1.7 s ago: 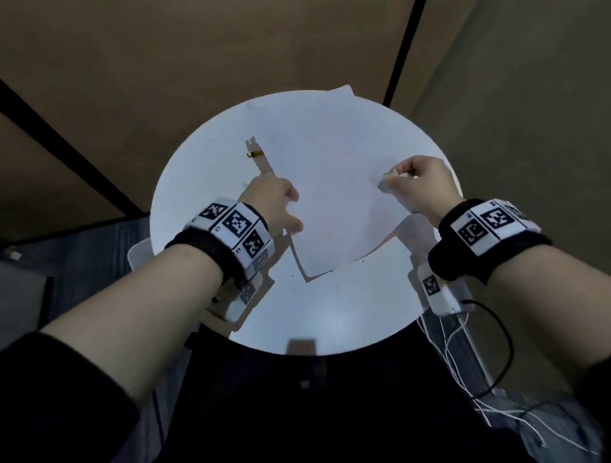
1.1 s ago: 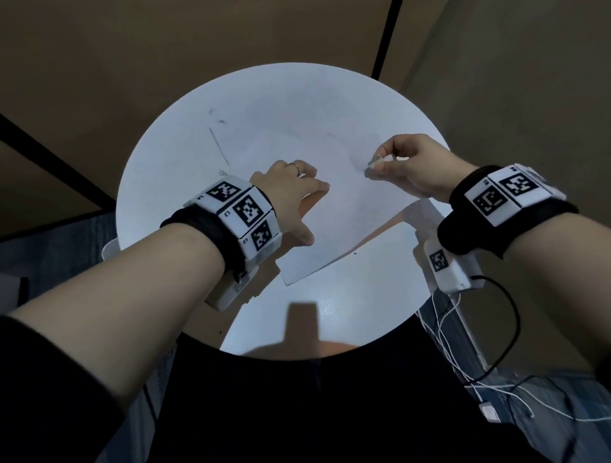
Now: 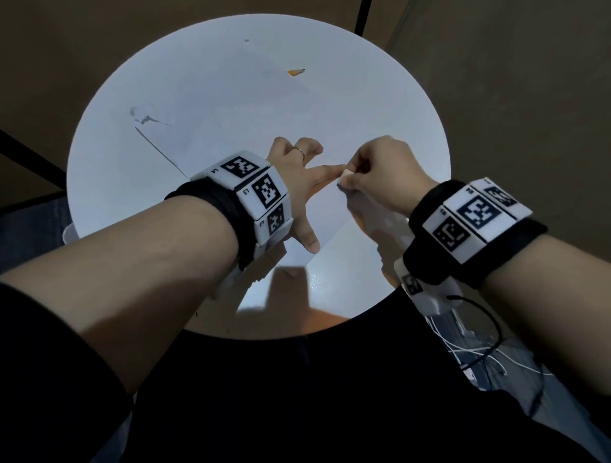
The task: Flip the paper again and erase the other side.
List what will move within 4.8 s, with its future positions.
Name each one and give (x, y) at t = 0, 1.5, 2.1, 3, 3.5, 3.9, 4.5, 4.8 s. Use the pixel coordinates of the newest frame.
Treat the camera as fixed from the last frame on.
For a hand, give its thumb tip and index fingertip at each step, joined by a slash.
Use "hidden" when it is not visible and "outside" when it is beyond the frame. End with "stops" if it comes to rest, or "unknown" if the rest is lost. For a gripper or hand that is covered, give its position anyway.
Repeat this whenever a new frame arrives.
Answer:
small white eraser: (343, 179) (336, 197) (351, 173) (327, 190) (328, 186) (302, 199) (298, 180) (296, 177)
left hand: (314, 248)/(344, 166) (312, 249)/(341, 163) (313, 248)/(341, 161) (301, 253)/(320, 160) (287, 262)/(302, 162) (288, 263)/(283, 155) (295, 254)/(283, 155) (300, 236)/(288, 152)
right hand: (341, 177)/(348, 180) (341, 188)/(348, 193) (353, 171)/(361, 173) (326, 188)/(333, 191) (326, 185)/(333, 190) (302, 193)/(310, 196) (294, 178)/(300, 180) (294, 169)/(297, 170)

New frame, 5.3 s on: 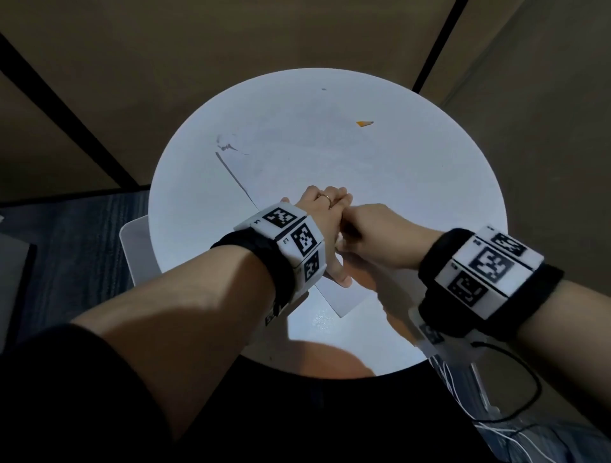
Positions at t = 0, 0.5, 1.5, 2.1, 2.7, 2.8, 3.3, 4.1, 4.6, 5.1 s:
small white eraser: (359, 211) (362, 202) (368, 222) (346, 266) (406, 240) (401, 239) (364, 257) (346, 281) (343, 275) (367, 252)
left hand: (347, 281)/(347, 193) (347, 280)/(347, 188) (343, 283)/(348, 189) (340, 288)/(348, 188) (340, 289)/(351, 192) (340, 289)/(359, 196) (334, 297)/(363, 200) (331, 303)/(362, 199) (328, 305)/(361, 201) (355, 282)/(364, 200)
right hand: (342, 232)/(347, 233) (358, 201)/(364, 205) (361, 225)/(370, 224) (356, 254)/(360, 254) (405, 241)/(408, 249) (400, 239)/(410, 248) (364, 257)/(375, 260) (346, 282)/(358, 280) (340, 277)/(350, 272) (367, 255)/(376, 250)

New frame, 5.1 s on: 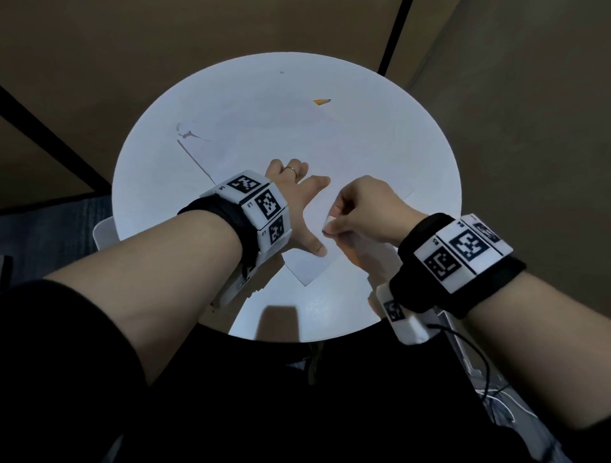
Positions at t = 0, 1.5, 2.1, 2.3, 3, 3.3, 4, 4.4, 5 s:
white paper sheet: (291, 159) (294, 159) (289, 158) (292, 155) (296, 173) (296, 171) (297, 171) (294, 171) (286, 170)
small white eraser: (328, 224) (380, 179) (376, 182) (377, 184) (306, 150) (305, 151) (308, 148) (295, 140) (294, 137)
left hand: (319, 254)/(324, 177) (333, 262)/(370, 172) (333, 258)/(364, 169) (310, 242)/(318, 163) (285, 209)/(268, 147) (296, 210)/(271, 147) (297, 212)/(270, 145) (297, 211)/(270, 145) (275, 209)/(247, 143)
right hand: (328, 227)/(337, 222) (379, 178)/(387, 180) (376, 181)/(382, 181) (377, 181)/(386, 179) (305, 150)/(313, 148) (301, 156)/(305, 154) (308, 150)/(311, 147) (291, 142)/(294, 139) (296, 135)/(300, 134)

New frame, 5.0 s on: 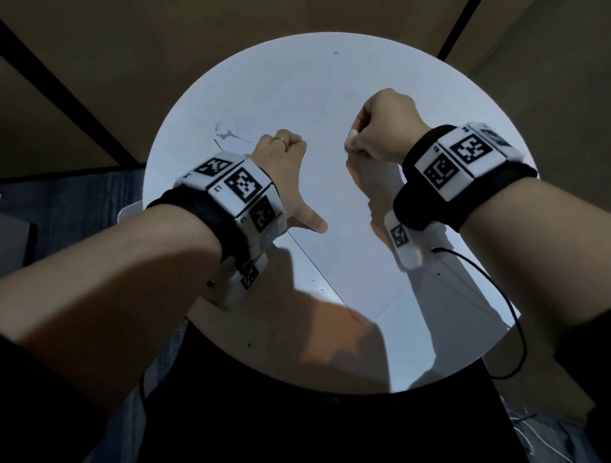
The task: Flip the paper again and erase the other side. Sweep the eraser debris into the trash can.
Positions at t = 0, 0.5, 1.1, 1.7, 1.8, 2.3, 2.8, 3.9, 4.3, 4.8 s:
white paper sheet: (340, 181) (347, 185) (356, 173) (356, 189) (344, 190) outside outside (370, 57) (378, 81) (323, 102)
small white eraser: (350, 140) (317, 161) (453, 134) hidden hidden hidden hidden (458, 144) stops
dark eraser crumbs: hidden hidden hidden hidden hidden (380, 258) (380, 258) (380, 258) (380, 258) (344, 263)
left hand: (323, 227)/(297, 144) (327, 226)/(301, 144) (314, 197)/(295, 147) (288, 201)/(260, 165) (289, 204)/(256, 161) (302, 64)/(245, 69) (302, 93)/(274, 131) (315, 97)/(319, 105) (292, 131)/(300, 137) (193, 198)/(168, 169)
right hand: (355, 141)/(358, 138) (320, 160)/(323, 154) (455, 130)/(453, 128) (387, 200)/(433, 164) (417, 183)/(431, 162) (512, 76)/(553, 43) (487, 109)/(465, 96) (457, 227)/(471, 178) (421, 213)/(454, 171) (308, 246)/(349, 199)

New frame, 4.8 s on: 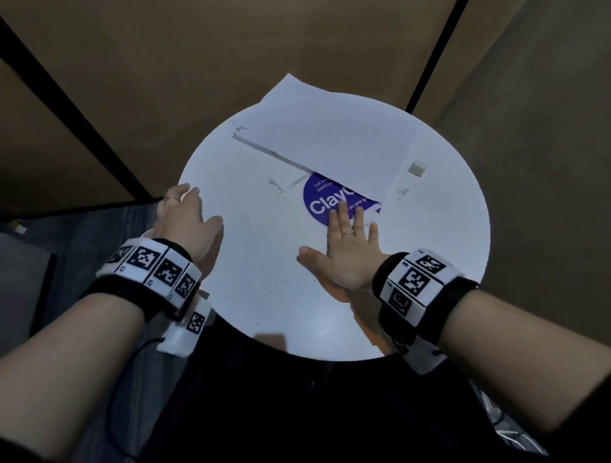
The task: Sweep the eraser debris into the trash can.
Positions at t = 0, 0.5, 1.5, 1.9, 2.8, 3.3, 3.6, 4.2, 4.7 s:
dark eraser crumbs: (329, 252) (310, 260) (290, 237) (297, 240) (297, 240) (290, 243) hidden hidden hidden
left hand: (213, 213)/(193, 192) (227, 225)/(202, 211) (226, 225)/(202, 197) (225, 227)/(203, 196) (276, 329)/(292, 347) (228, 213)/(237, 197) (212, 216)/(210, 190) (213, 218)/(210, 187) (208, 217)/(211, 188)
right hand: (303, 245)/(335, 211) (326, 229)/(364, 202) (284, 250)/(305, 233) (367, 284)/(403, 245) (405, 272)/(381, 302) (324, 227)/(289, 239) (326, 235)/(297, 259) (293, 211)/(257, 219) (278, 233)/(242, 240)

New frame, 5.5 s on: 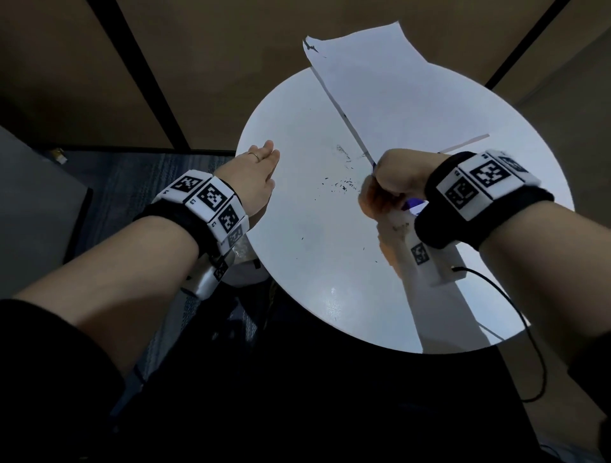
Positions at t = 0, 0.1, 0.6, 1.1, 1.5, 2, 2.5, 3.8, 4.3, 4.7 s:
dark eraser crumbs: (339, 185) (331, 183) (319, 178) (319, 178) (311, 178) (263, 175) stops
white plastic trash can: (247, 263) (247, 263) (247, 263) (247, 263) (247, 263) (247, 263) (247, 263) (231, 223) (216, 203) (207, 199)
left hand: (269, 174)/(274, 144) (269, 173)/(275, 143) (270, 175)/(275, 144) (244, 173)/(242, 141) (246, 172)/(243, 141) (244, 172)/(241, 142) (233, 170)/(239, 142) (195, 236)/(192, 240) (162, 204)/(166, 204) (153, 196)/(158, 197)
right hand: (394, 196)/(376, 206) (356, 193)/(347, 199) (369, 172)/(365, 183) (344, 162)/(343, 169) (288, 198)/(331, 165) (298, 183)/(341, 166) (278, 174)/(299, 151) (267, 184)/(305, 157) (214, 186)/(253, 155) (291, 177)/(327, 154)

